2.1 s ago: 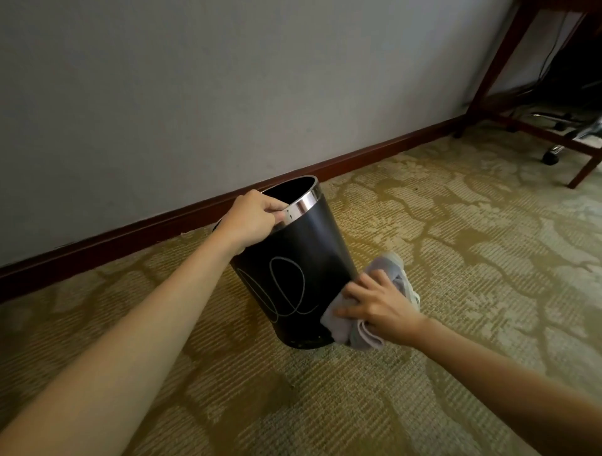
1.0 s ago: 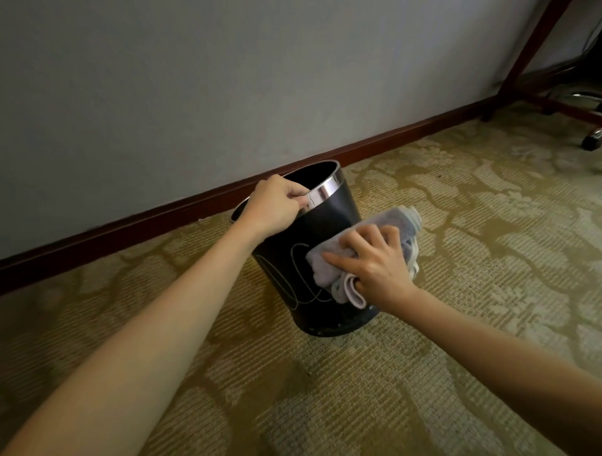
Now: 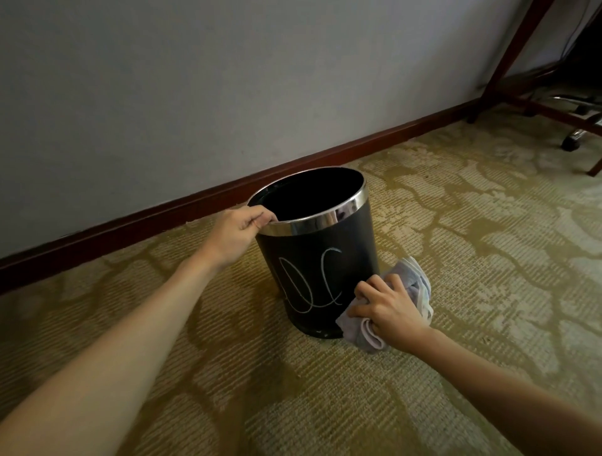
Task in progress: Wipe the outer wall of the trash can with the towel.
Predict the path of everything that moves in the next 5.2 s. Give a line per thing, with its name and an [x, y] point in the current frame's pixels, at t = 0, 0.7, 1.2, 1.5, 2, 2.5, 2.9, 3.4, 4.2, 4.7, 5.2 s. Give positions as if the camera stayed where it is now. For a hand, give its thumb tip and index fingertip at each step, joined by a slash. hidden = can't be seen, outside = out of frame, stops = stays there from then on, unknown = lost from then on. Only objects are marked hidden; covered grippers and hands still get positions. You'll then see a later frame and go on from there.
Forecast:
black trash can with chrome rim: [316, 252] [318, 249] [259, 263] [248, 258] [248, 258] [259, 264] [242, 258] [256, 256] [253, 256] [264, 258] [263, 258]
gray towel: [388, 305] [393, 298] [342, 322] [336, 297] [319, 249] [317, 203] [338, 299] [309, 250] [322, 282] [318, 227] [338, 282]
left hand: [268, 214]/[281, 222] [260, 227]/[275, 232] [229, 198]/[245, 207] [211, 189]/[226, 191] [199, 189]/[215, 187] [225, 196]/[242, 192] [197, 191]/[213, 190] [218, 187]/[233, 184] [228, 189]/[237, 189] [255, 193]/[259, 193] [262, 188]/[265, 188]
right hand: [370, 319]/[353, 316] [376, 311]/[361, 309] [335, 321]/[311, 316] [327, 281]/[319, 275] [306, 240]/[297, 224] [304, 189]/[302, 173] [326, 288]/[311, 290] [299, 247]/[285, 238] [311, 282]/[299, 279] [308, 220]/[294, 209] [323, 290]/[309, 288]

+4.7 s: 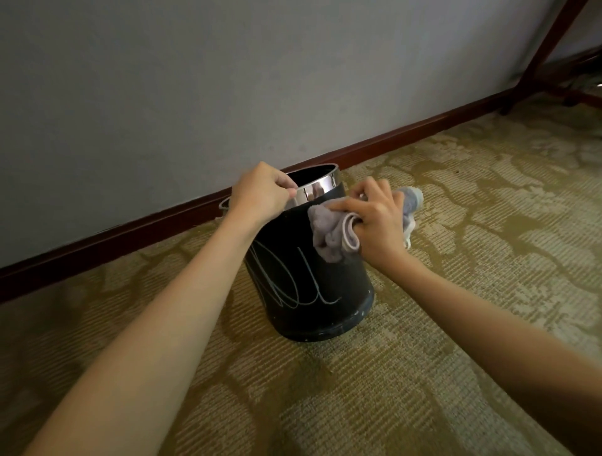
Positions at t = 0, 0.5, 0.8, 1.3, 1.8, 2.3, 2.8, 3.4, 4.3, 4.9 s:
black trash can with chrome rim: [303, 254] [301, 254] [304, 251] [298, 251] [291, 247] [300, 241] [309, 248] [309, 242] [315, 238] [322, 239]
gray towel: [357, 224] [377, 279] [364, 229] [373, 277] [362, 268] [374, 277] [362, 244] [371, 253] [363, 213] [368, 213]
left hand: [294, 189]/[298, 189] [301, 184]/[303, 184] [301, 180]/[305, 182] [293, 178]/[297, 183] [274, 179]/[285, 186] [245, 191]/[255, 180] [246, 207]/[262, 204] [260, 198]/[272, 193] [263, 195]/[274, 189] [280, 195]/[288, 190]
right hand: [347, 216]/[333, 205] [361, 287]/[346, 285] [359, 222]/[343, 210] [357, 283]/[344, 279] [349, 280]/[337, 271] [360, 287]/[350, 283] [349, 236]/[337, 228] [356, 258]/[342, 250] [349, 204]/[336, 201] [354, 209]/[339, 204]

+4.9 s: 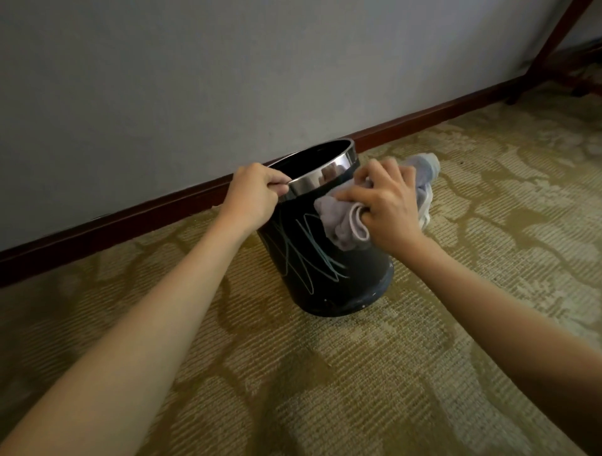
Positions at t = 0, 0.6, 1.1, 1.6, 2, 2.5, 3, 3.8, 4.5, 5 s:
black trash can with chrome rim: [323, 230] [319, 229] [317, 229] [320, 230] [328, 231] [317, 264] [300, 266] [285, 250] [305, 259] [297, 251]
gray towel: [373, 204] [382, 256] [381, 265] [367, 228] [388, 290] [402, 278] [357, 189] [367, 283] [365, 220] [382, 294]
left hand: [279, 183]/[288, 178] [279, 184]/[286, 179] [276, 185]/[289, 184] [279, 190]/[288, 183] [295, 190]/[306, 196] [315, 189]/[319, 203] [285, 174]/[290, 183] [228, 176]/[244, 179] [256, 189]/[272, 191] [247, 189]/[261, 190]
right hand: [358, 199]/[342, 194] [367, 260]/[352, 254] [363, 283]/[350, 273] [349, 229]/[332, 220] [360, 311]/[355, 306] [390, 277]/[369, 269] [350, 172]/[338, 155] [362, 282]/[336, 274] [354, 205]/[344, 193] [368, 291]/[355, 287]

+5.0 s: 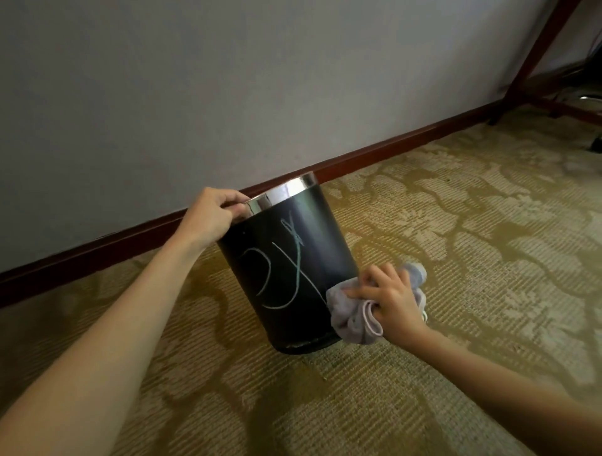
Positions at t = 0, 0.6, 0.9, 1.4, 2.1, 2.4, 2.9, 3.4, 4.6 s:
black trash can with chrome rim: [291, 265] [295, 261] [298, 261] [292, 259] [298, 258] [314, 262] [314, 259] [316, 256] [327, 248]
gray towel: [372, 305] [365, 273] [357, 255] [367, 297] [370, 288] [371, 248] [390, 299] [380, 264] [359, 195]
left hand: [244, 208]/[257, 209] [256, 200]/[271, 199] [255, 203]/[271, 200] [249, 202]/[265, 198] [263, 199]/[277, 195] [296, 198]/[303, 194] [308, 191]/[309, 186] [311, 191]/[311, 185] [272, 204]/[286, 195]
right hand: [359, 302]/[346, 299] [350, 272]/[346, 263] [344, 249]/[338, 240] [351, 297]/[342, 292] [351, 284]/[351, 283] [358, 238]/[352, 232] [374, 294]/[370, 296] [363, 255]/[358, 255] [349, 179]/[338, 177]

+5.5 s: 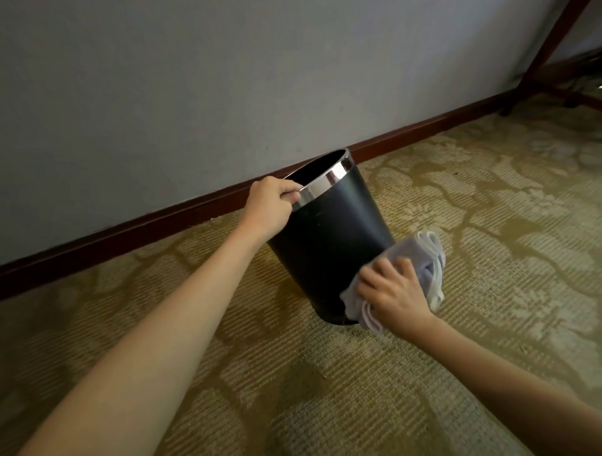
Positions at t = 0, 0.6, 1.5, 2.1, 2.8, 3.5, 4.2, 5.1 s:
black trash can with chrome rim: [331, 237] [334, 237] [333, 238] [339, 242] [361, 263] [361, 254] [354, 251] [395, 282]
gray towel: [397, 280] [382, 267] [387, 304] [412, 314] [448, 282] [417, 301] [417, 245] [521, 255]
left hand: [296, 193]/[304, 185] [309, 197]/[320, 191] [296, 201]/[305, 195] [301, 202]/[313, 199] [325, 230]/[341, 228] [339, 218]/[352, 222] [333, 214]/[346, 214] [408, 299]/[409, 294]
right hand: [368, 288]/[364, 286] [357, 267]/[351, 265] [360, 322]/[358, 319] [403, 307]/[394, 305] [459, 281]/[461, 271] [411, 301]/[436, 291] [414, 249]/[415, 240] [509, 268]/[523, 241]

